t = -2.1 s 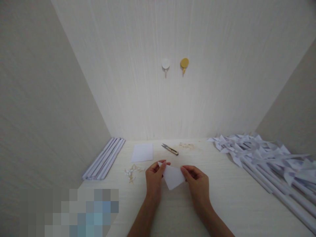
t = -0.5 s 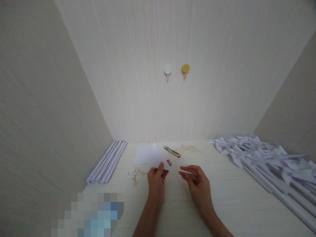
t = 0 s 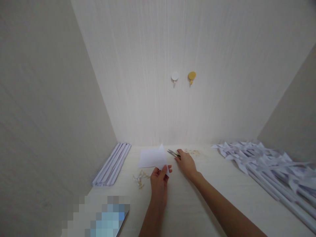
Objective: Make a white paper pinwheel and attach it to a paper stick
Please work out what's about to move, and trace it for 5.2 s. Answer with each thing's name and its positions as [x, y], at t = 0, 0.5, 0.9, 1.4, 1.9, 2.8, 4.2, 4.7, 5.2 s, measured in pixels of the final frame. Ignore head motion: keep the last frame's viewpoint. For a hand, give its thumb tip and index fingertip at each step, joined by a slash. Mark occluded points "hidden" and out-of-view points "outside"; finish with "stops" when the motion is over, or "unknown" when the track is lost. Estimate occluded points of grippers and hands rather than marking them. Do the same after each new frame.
creased white paper square: [161, 159] [161, 160] [161, 160] [162, 159] [164, 160] [176, 165] [173, 164] [173, 163] [170, 162]
small thread snips: [175, 155] [174, 155] [181, 152] [190, 168] [187, 171] [183, 177] [179, 182] [179, 181] [182, 170]
left hand: [167, 165]/[165, 166] [167, 165]/[165, 166] [166, 165]/[164, 166] [168, 166]/[166, 166] [170, 166]/[167, 166] [178, 170]/[178, 176] [176, 168]/[176, 169] [177, 168]/[177, 169] [173, 166]/[173, 168]
right hand: [176, 158]/[176, 153] [179, 158]/[173, 158] [184, 153]/[181, 156] [188, 172]/[192, 174] [184, 173]/[189, 178] [180, 182]/[180, 178] [178, 189]/[183, 186] [179, 189]/[185, 186] [181, 180]/[183, 177]

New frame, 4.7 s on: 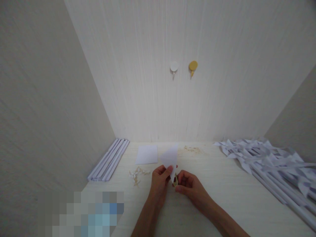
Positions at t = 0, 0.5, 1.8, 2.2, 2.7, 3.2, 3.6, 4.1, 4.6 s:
creased white paper square: [170, 161] [168, 159] stops
small thread snips: [175, 180] [179, 168] [191, 169] [176, 179] [176, 183] stops
left hand: [174, 166]/[174, 167] [170, 163]/[170, 165] [169, 163]/[170, 165] stops
right hand: [175, 187]/[181, 184] [177, 178]/[180, 175] [191, 164]/[183, 168] [176, 175]/[171, 183] [173, 177]/[174, 191] stops

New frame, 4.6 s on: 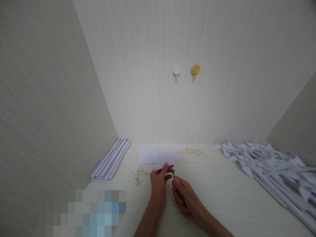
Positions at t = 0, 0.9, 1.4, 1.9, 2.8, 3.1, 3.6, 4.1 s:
creased white paper square: [168, 158] [168, 158] [167, 157] [167, 157] [171, 165] [174, 165] [173, 164] [181, 176]
small thread snips: [177, 183] [176, 183] [175, 183] [176, 183] [184, 186] [190, 178] [208, 175] [201, 175]
left hand: [168, 163]/[170, 164] [168, 163]/[170, 165] [168, 164]/[169, 164] [167, 163]/[168, 164] [171, 166]/[166, 170] [175, 168]/[169, 169] [172, 167]/[169, 171] [177, 168]/[173, 179]
right hand: [174, 177]/[175, 192] [172, 177]/[174, 192] [172, 178]/[174, 192] [173, 178]/[174, 191] [181, 179]/[180, 190] [182, 177]/[184, 183] [194, 171]/[195, 176] [187, 174]/[194, 182]

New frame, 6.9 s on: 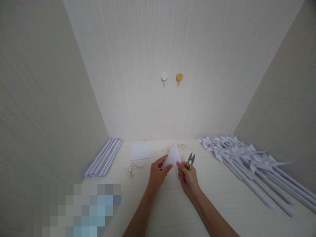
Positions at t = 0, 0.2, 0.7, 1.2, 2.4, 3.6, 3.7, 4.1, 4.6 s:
creased white paper square: [173, 159] [174, 160] [164, 156] [158, 149] [159, 150] [158, 151] [159, 151] [161, 152] [163, 153]
small thread snips: [190, 163] [190, 163] [181, 165] [175, 168] [170, 171] [171, 172] [171, 172] [171, 172] [172, 170]
left hand: [172, 164]/[169, 155] [174, 167]/[171, 157] [157, 155]/[158, 157] [161, 156]/[161, 160] [162, 157]/[161, 160] [162, 158]/[162, 160] [162, 158]/[162, 162] [164, 160]/[163, 163] [166, 161]/[165, 166]
right hand: [177, 162]/[182, 167] [177, 162]/[184, 169] [171, 165]/[170, 170] [174, 161]/[168, 166] [169, 165]/[165, 172] [169, 165]/[167, 174] stops

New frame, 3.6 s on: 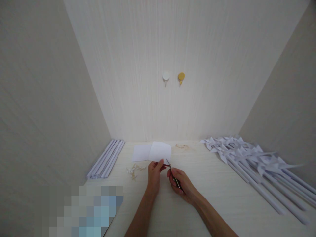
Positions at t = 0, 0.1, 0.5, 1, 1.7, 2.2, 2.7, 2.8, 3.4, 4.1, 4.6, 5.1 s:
creased white paper square: [160, 152] [161, 153] [163, 154] [166, 155] [167, 156] [165, 158] [164, 154] [164, 151] [157, 149] [161, 150] stops
left hand: [164, 160]/[164, 162] [165, 160]/[164, 164] [167, 161]/[166, 165] [169, 163]/[167, 167] [171, 164]/[170, 167] [157, 157]/[156, 158] [157, 156]/[155, 158] [158, 157]/[156, 158] [160, 157]/[159, 158] [163, 159]/[162, 160] stops

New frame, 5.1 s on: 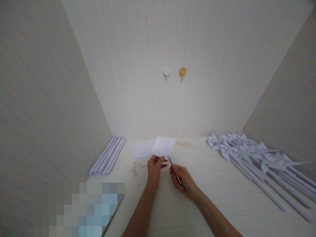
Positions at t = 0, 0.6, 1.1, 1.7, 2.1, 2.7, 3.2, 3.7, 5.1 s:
creased white paper square: [163, 147] [162, 147] [163, 147] [165, 148] [167, 150] [169, 151] [168, 151] [157, 150] [158, 148]
left hand: [165, 156]/[163, 159] [163, 155]/[163, 159] [163, 155]/[163, 159] [166, 156]/[165, 160] [168, 157]/[167, 160] [170, 159]/[170, 160] [170, 159]/[170, 160] [165, 158]/[164, 164] [161, 153]/[161, 154]

